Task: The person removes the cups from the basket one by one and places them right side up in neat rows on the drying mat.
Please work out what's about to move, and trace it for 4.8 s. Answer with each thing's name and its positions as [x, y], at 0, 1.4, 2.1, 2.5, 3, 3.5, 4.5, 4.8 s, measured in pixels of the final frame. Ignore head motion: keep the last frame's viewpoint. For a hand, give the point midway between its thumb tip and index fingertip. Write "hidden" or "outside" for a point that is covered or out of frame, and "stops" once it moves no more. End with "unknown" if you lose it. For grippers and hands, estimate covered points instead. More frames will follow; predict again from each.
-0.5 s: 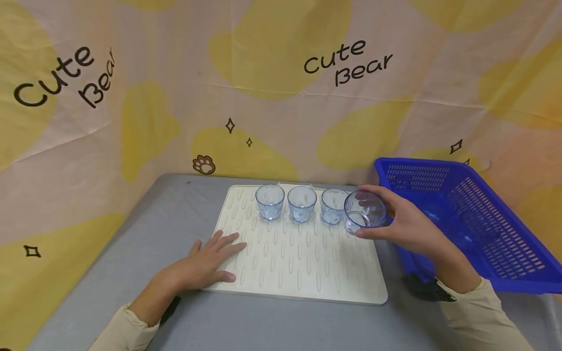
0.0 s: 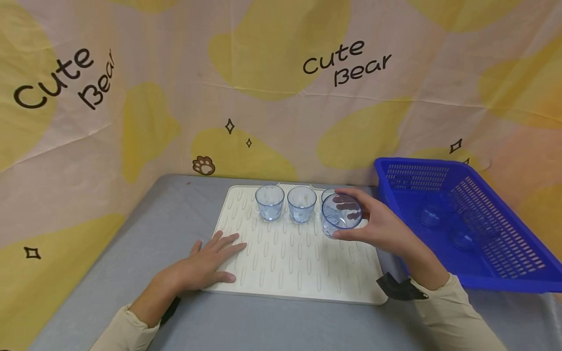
clear blue plastic cup: [341, 214] [276, 229] [264, 240] stops
right hand: [331, 214] [265, 227] [255, 238] [255, 238] [255, 238] [254, 238] [327, 227] [367, 221]

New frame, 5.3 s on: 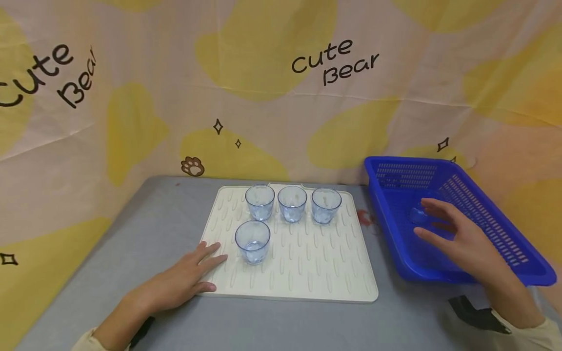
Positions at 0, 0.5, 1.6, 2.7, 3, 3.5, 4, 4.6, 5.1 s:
clear blue plastic cup: [461, 227] [461, 227] [461, 227] [456, 233] [456, 232] [452, 226] [443, 224] [434, 222] [432, 222]
right hand: [418, 216] [454, 208] [457, 218] [450, 227] [449, 224] [447, 217] [437, 215] [429, 212] [425, 211]

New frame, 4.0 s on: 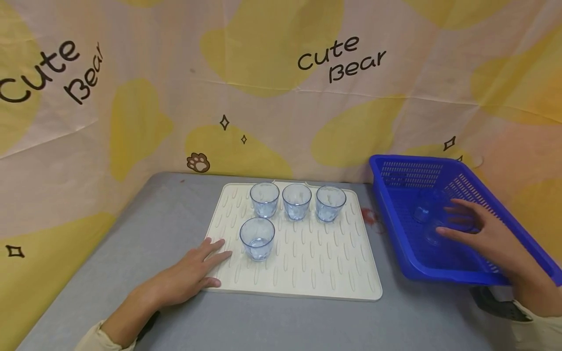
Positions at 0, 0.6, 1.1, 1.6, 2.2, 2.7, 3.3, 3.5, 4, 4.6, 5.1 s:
clear blue plastic cup: [449, 223] [439, 221] [437, 221] [431, 222] [386, 222] [342, 227] [308, 230] [305, 233] [307, 232] [304, 235] [301, 234]
right hand: [443, 215] [435, 211] [430, 210] [424, 214] [377, 215] [333, 223] [299, 227] [295, 230] [297, 229] [295, 232] [292, 231]

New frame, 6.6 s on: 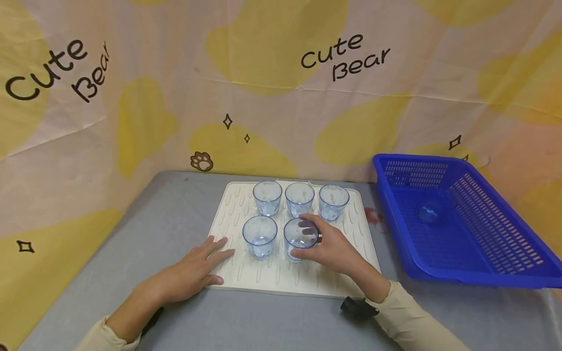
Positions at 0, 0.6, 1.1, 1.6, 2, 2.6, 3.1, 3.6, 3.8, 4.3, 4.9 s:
right hand: [291, 235] [289, 236] [291, 234] [291, 236] [291, 237] [294, 231] [348, 192] [407, 163] [418, 170] [432, 189] [435, 199]

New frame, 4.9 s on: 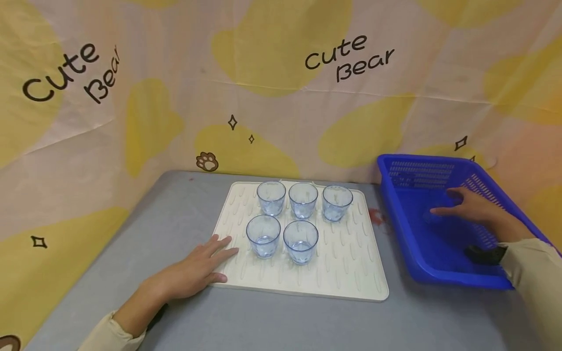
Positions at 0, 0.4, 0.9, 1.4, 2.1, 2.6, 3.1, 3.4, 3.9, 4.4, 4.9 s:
clear blue plastic cup: [443, 207] [444, 202] [442, 195] [440, 194] [431, 196] [408, 210] [392, 218] [381, 222] [360, 234] [347, 242] [343, 245]
right hand: [440, 201] [439, 195] [435, 186] [433, 186] [426, 191] [404, 202] [386, 210] [373, 216] [352, 229] [338, 239] [334, 241]

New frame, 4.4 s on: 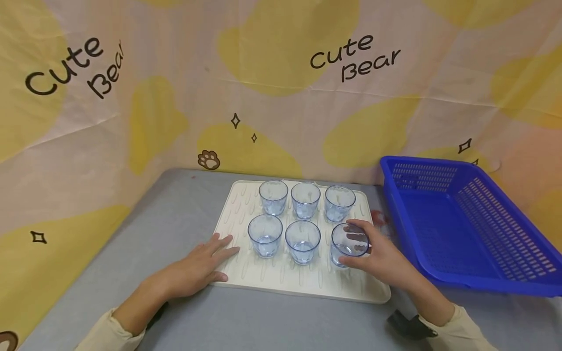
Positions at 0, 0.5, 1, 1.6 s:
right hand: [340, 240] [336, 242] [336, 241] [341, 205]

